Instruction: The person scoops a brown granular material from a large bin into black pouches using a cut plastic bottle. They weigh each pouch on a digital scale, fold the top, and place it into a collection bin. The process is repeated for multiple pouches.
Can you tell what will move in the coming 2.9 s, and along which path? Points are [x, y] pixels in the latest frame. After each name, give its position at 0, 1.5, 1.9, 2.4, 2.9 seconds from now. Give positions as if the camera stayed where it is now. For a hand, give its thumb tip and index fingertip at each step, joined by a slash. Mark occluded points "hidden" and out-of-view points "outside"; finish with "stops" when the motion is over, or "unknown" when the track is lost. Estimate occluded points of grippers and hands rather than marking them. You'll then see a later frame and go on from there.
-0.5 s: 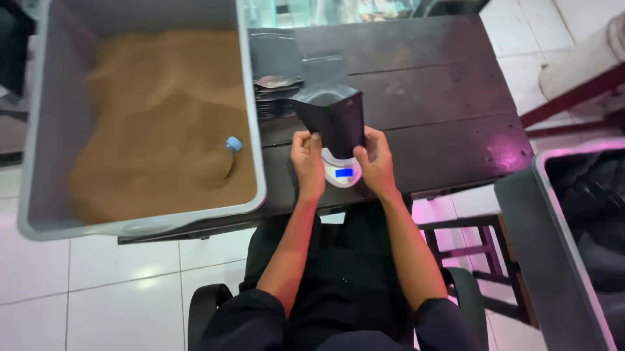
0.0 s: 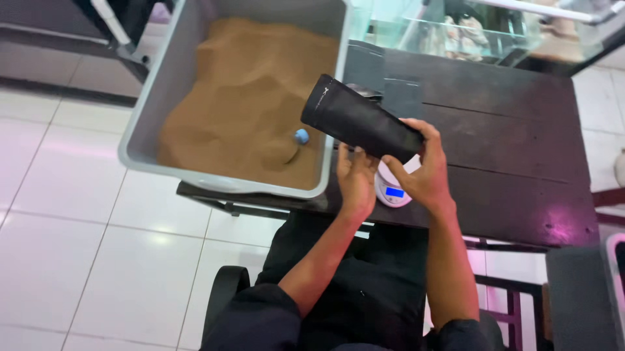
black stand-up pouch: [359, 120] [390, 139] [417, 157] [411, 157] [411, 157]
left hand: [360, 146]/[355, 133] [365, 152]/[372, 145] [388, 162]/[394, 151] [359, 152]/[368, 142] [374, 159]/[377, 147]
right hand: [383, 157]/[411, 120] [384, 172]/[403, 149] [401, 183]/[422, 164] [420, 182]/[428, 167] [426, 177]/[428, 165]

